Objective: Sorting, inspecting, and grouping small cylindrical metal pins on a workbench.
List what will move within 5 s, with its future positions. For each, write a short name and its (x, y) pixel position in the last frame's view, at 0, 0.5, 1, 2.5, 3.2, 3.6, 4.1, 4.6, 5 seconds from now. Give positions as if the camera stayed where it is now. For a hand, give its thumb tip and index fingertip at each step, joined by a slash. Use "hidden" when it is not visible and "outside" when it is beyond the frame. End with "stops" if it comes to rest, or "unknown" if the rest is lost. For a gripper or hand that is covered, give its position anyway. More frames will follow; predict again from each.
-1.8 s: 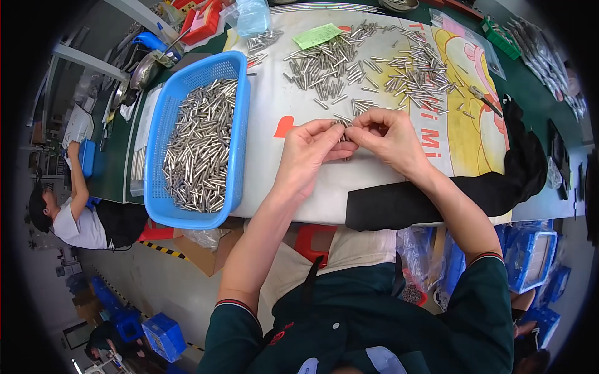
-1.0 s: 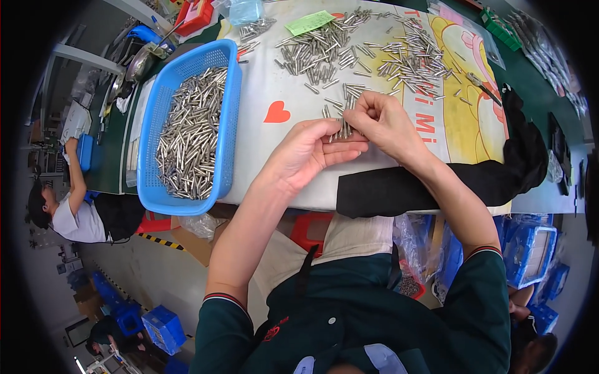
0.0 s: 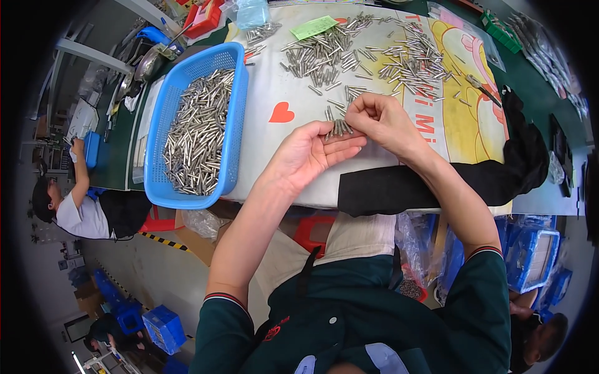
left hand: (325, 123)/(342, 126) (325, 123)/(343, 125) (323, 121)/(342, 121) (236, 121)/(232, 100) (315, 143)/(316, 137) (315, 133)/(315, 130) (316, 116)/(315, 114) (307, 98)/(304, 96) (298, 92)/(301, 92)
right hand: (346, 118)/(348, 122) (346, 119)/(348, 123) (345, 120)/(346, 119) (339, 137)/(345, 127) (361, 134)/(354, 127) (354, 143)/(356, 140) (352, 120)/(355, 116) (356, 119)/(352, 116) (351, 132)/(351, 130)

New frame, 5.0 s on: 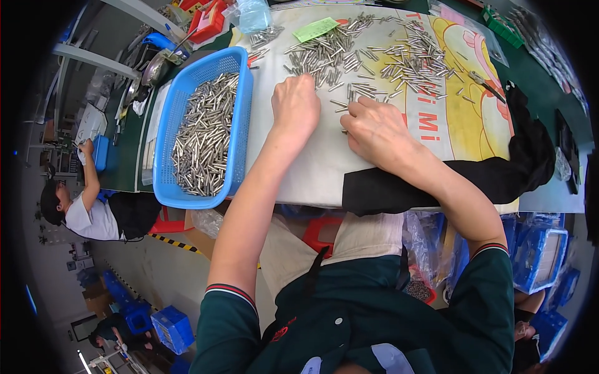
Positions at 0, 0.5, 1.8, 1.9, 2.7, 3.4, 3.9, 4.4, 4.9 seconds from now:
small bunch of metal pins: hidden hidden (335, 102) (337, 101) (336, 112) (340, 122) (338, 127) (339, 127) (333, 125)
right hand: (354, 132)/(355, 130) (356, 136)/(356, 134) (338, 108)/(338, 98) (339, 108)/(338, 98) (341, 114)/(347, 113) (343, 112)/(355, 121) (345, 116)/(352, 119) (347, 112)/(350, 118) (339, 127)/(337, 118)

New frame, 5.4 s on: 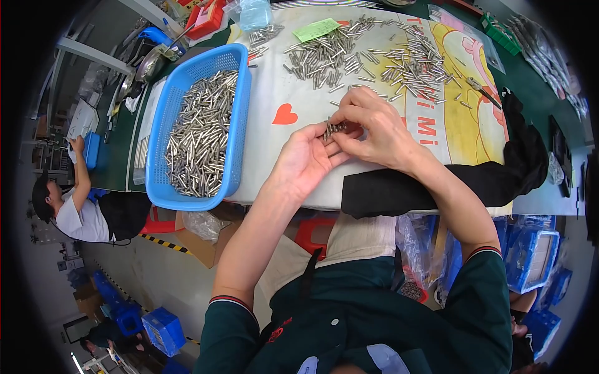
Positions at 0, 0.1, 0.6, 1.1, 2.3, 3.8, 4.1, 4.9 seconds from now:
small metal snips: (482, 92) (482, 92) (482, 92) (482, 92) (482, 92) (482, 92) (484, 91) (409, 174)
left hand: (319, 124)/(341, 121) (319, 124)/(341, 122) (317, 124)/(338, 118) (317, 125)/(337, 118) (313, 118)/(324, 118) (354, 184)/(356, 176) (350, 190)/(350, 185) (355, 187)/(354, 184)
right hand: (339, 136)/(338, 123) (338, 136)/(337, 124) (349, 100)/(348, 101) (346, 104)/(346, 106) (343, 117)/(344, 113) (427, 146)/(430, 133) (482, 96)/(483, 88) (440, 141)/(425, 180)

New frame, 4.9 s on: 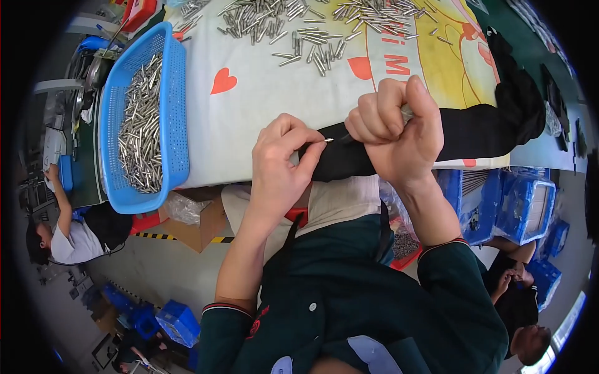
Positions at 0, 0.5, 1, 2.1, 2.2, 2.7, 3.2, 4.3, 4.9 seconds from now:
small metal snips: (373, 126) (364, 124) (360, 125) (458, 23) (455, 26) (462, 23) stops
single metal pin: (327, 140) (327, 141) (327, 142) (254, 151) (171, 146) hidden hidden hidden hidden
pile of loose metal pins: (318, 19) (318, 19) (318, 19) (318, 19) (318, 19) (318, 19) (328, 11) (305, 16) (317, 29)
left hand: (316, 146)/(314, 144) (316, 147)/(314, 144) (317, 148)/(314, 145) (241, 154)/(235, 152) (167, 154)/(161, 154) (147, 134)/(141, 120) (286, 29)/(238, 10) (256, 22)/(254, 20) outside
right hand: (414, 77)/(400, 131) (408, 69)/(390, 119) (407, 72)/(386, 122) outside/(448, 7) (444, 3)/(446, 10) outside outside outside (264, 24)/(271, 16)

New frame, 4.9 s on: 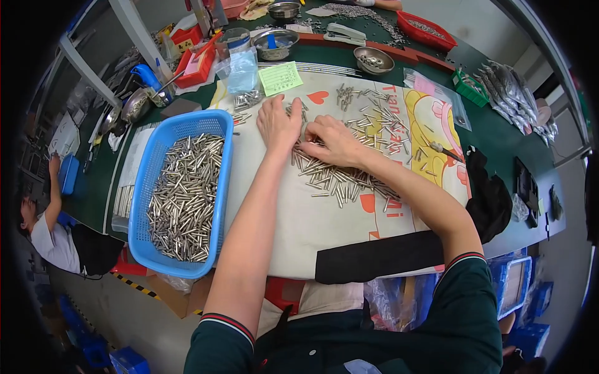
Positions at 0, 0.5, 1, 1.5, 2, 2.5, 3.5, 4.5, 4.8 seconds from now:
left hand: (294, 103)/(278, 97) (314, 111)/(305, 101) (314, 106)/(305, 97) unknown
right hand: (302, 143)/(308, 135) (333, 119)/(334, 98) (326, 101)/(329, 87) (365, 92)/(368, 85) (354, 112)/(355, 94) (346, 149)/(344, 120) (386, 171)/(395, 140) (345, 134)/(354, 112) (339, 146)/(332, 133)

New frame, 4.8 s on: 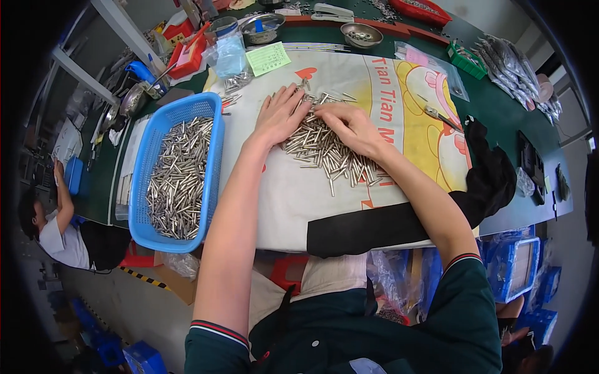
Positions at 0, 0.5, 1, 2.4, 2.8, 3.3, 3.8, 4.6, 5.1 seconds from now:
pile of loose metal pins: (332, 142) (331, 142) (327, 141) (303, 145) stops
left hand: (306, 106)/(297, 90) (326, 95)/(314, 79) (333, 175)/(326, 143) (270, 192)/(266, 185) (265, 199)/(261, 193) (269, 185)/(266, 184) (278, 182)/(278, 179) (295, 183)/(298, 177) (289, 194)/(290, 190)
right hand: (324, 118)/(318, 107) (346, 101)/(342, 99) (345, 104)/(344, 101) (317, 175)/(317, 170) (280, 192)/(281, 187) (321, 190)/(324, 187) (318, 173)/(321, 170) (325, 205)/(327, 203) (322, 202)/(323, 198)

